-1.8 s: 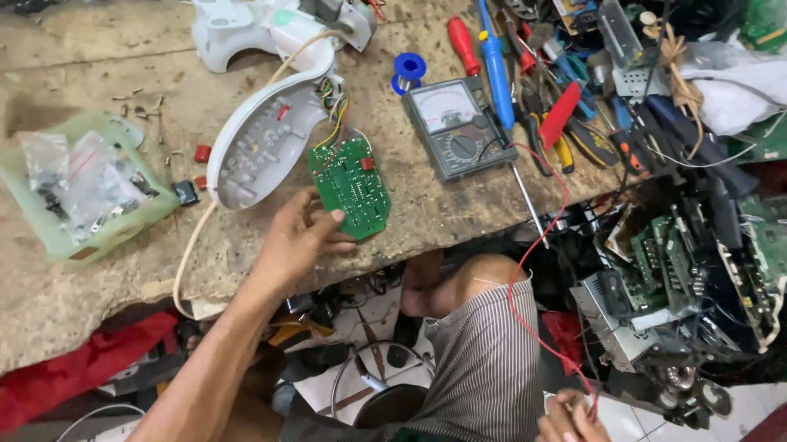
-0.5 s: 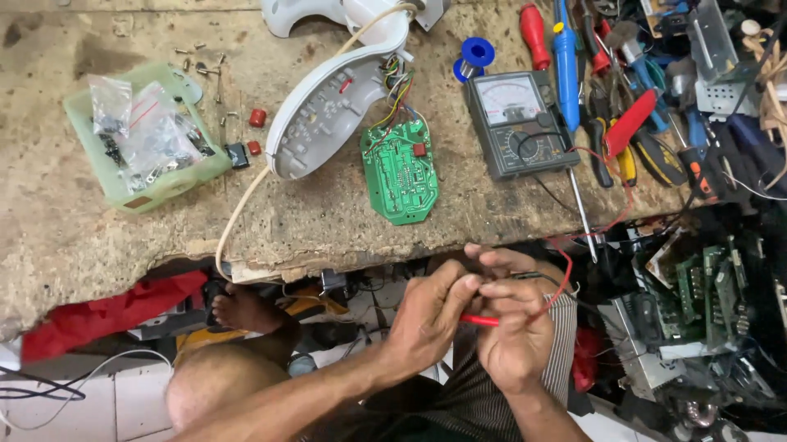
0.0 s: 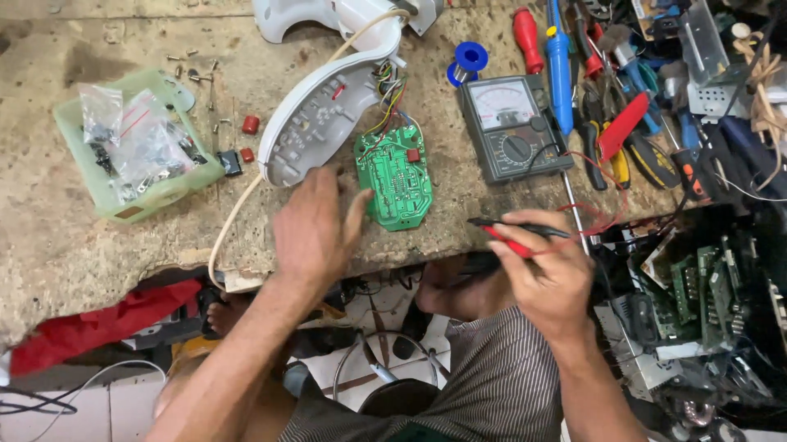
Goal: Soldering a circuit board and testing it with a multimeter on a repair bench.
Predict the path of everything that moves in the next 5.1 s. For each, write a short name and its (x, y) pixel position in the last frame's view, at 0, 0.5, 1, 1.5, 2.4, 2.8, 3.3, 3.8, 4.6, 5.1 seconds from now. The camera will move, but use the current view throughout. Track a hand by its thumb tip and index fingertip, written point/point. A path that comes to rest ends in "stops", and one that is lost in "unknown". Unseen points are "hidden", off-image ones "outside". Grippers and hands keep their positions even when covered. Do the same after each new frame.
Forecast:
green and tan circuit board: (393, 177) (406, 175) (407, 171) stops
red and black multimeter probes: (516, 236) (504, 245) (454, 252) (444, 244) (446, 241) (450, 243) (450, 245) (451, 245) (450, 244) (467, 251)
left hand: (372, 196)/(340, 177) (397, 202)/(379, 185) (399, 203)/(392, 189) (395, 201)/(391, 186) (396, 202)/(393, 185) (397, 202)/(393, 186) (392, 202)/(388, 188) (394, 203)/(390, 186) (395, 200)/(388, 188) (388, 204)/(385, 186)
right hand: (491, 241)/(496, 229) (472, 250)/(475, 235) (422, 246)/(428, 230) (416, 234)/(422, 219) (420, 229)/(422, 216) (417, 229)/(422, 217) (420, 232)/(423, 218) (422, 231)/(425, 218) (421, 231)/(424, 219) (439, 242)/(442, 231)

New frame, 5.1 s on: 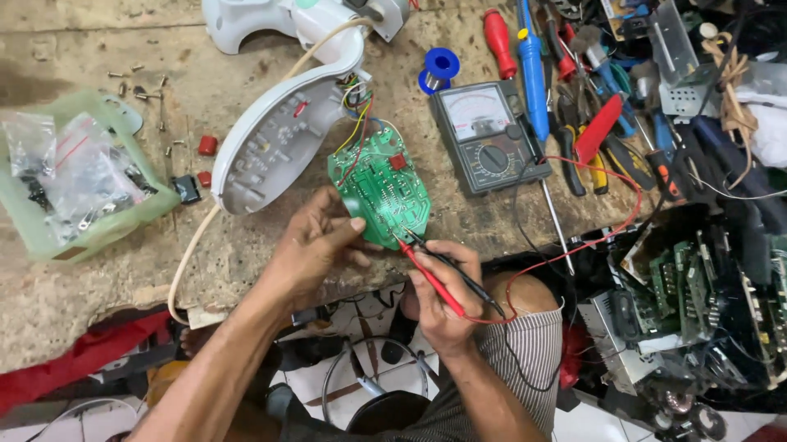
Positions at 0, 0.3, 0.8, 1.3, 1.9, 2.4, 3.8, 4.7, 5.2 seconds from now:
red and black multimeter probes: (445, 276) (434, 281) (432, 280) (435, 281) (441, 280) (424, 265) (426, 264) (418, 256) (421, 258)
right hand: (415, 267)/(418, 255) (405, 272)/(409, 257) (405, 268)/(409, 255) (407, 268)/(409, 257) (409, 271)/(413, 254) (393, 256)/(398, 243) (397, 255)/(403, 242) (390, 246)/(393, 231) (393, 247)/(395, 234)

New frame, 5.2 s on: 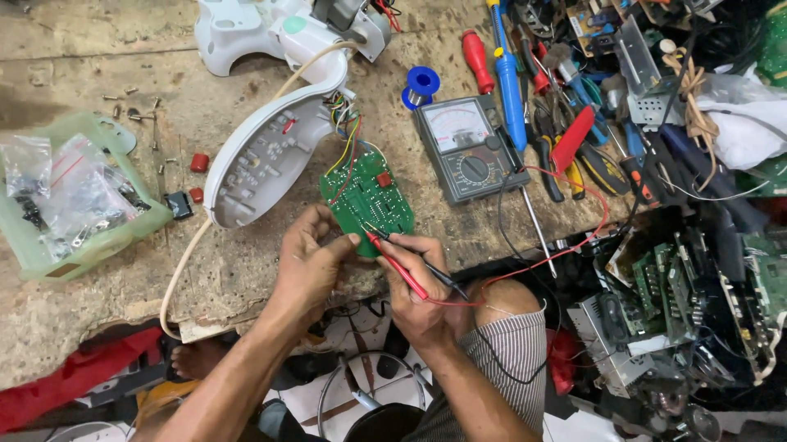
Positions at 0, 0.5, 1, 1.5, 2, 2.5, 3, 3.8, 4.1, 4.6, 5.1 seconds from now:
red and black multimeter probes: (408, 264) (407, 262) (412, 264) (405, 264) (405, 252) (389, 251) (390, 250) (393, 251) stops
left hand: (362, 238)/(352, 222) (359, 240)/(351, 223) (360, 239)/(352, 222) (349, 228)/(345, 221) (349, 221)/(339, 198) stops
right hand: (381, 254)/(383, 241) (379, 253)/(380, 239) (382, 254)/(384, 241) (378, 255)/(378, 243) (373, 241)/(375, 229) (363, 241)/(364, 227) (363, 240)/(365, 227) stops

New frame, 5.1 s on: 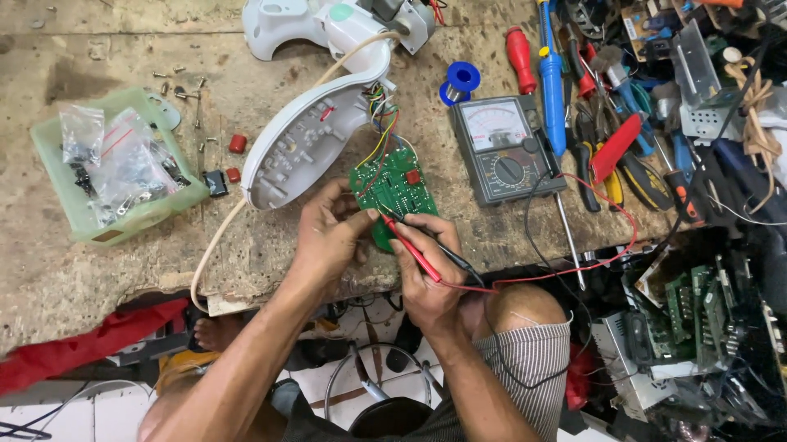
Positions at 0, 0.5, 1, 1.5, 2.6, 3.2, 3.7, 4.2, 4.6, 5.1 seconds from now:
red and black multimeter probes: (424, 247) (422, 247) (424, 248) (426, 247) (415, 232) (416, 236) stops
left hand: (377, 215)/(369, 189) (376, 217)/(368, 192) (374, 216)/(367, 192) (376, 216)/(368, 191) (381, 211)/(373, 198) (383, 212)/(377, 201) (382, 212)/(377, 198) (381, 216)/(375, 202) (375, 221)/(369, 207) (377, 222)/(370, 212)
right hand: (396, 238)/(398, 223) (395, 236)/(397, 222) (394, 236)/(396, 224) (397, 235)/(399, 224) (384, 220)/(384, 210) (388, 224)/(387, 213) stops

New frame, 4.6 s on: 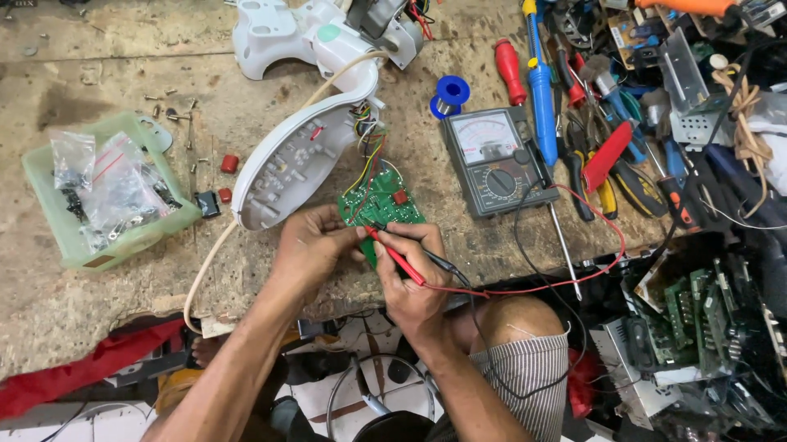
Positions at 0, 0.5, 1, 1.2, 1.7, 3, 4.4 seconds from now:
green and tan circuit board: (381, 216) (382, 215) (382, 215) (381, 214) (382, 223) (432, 188) (398, 213)
red and black multimeter probes: (409, 254) (410, 256) (410, 256) (412, 253) (640, 364) hidden hidden
left hand: (368, 237)/(362, 223) (371, 238)/(364, 227) (367, 235)/(363, 222) (373, 234)/(366, 220) (362, 223)/(361, 217) (381, 267)/(374, 226) (364, 246)/(359, 219)
right hand: (377, 241)/(378, 233) (377, 243)/(378, 234) (378, 243)/(379, 235) (380, 243)/(380, 234) (623, 354)/(615, 351) (465, 201)/(464, 169) (413, 251)/(416, 204)

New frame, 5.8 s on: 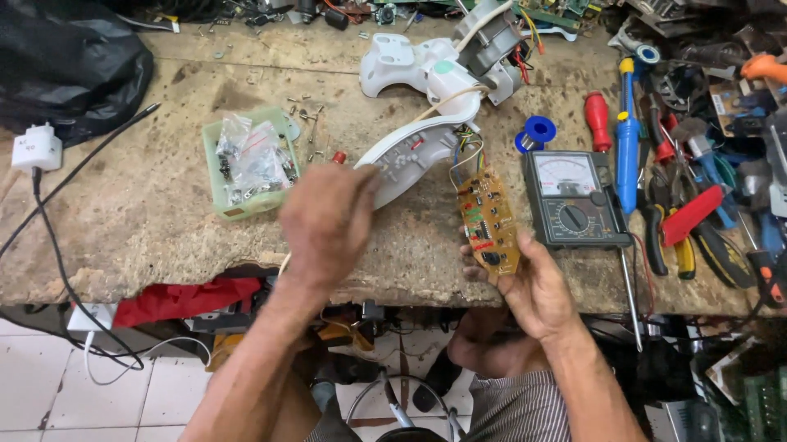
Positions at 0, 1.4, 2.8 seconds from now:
green and tan circuit board: (488, 225) (495, 222) (472, 234)
white plastic fan housing with motor: (408, 144) (413, 146) (459, 161)
left hand: (376, 182)/(376, 177) (487, 144)/(460, 140) (438, 159)/(447, 136)
right hand: (525, 229)/(484, 223) (526, 232)/(489, 225) (443, 279)/(508, 209)

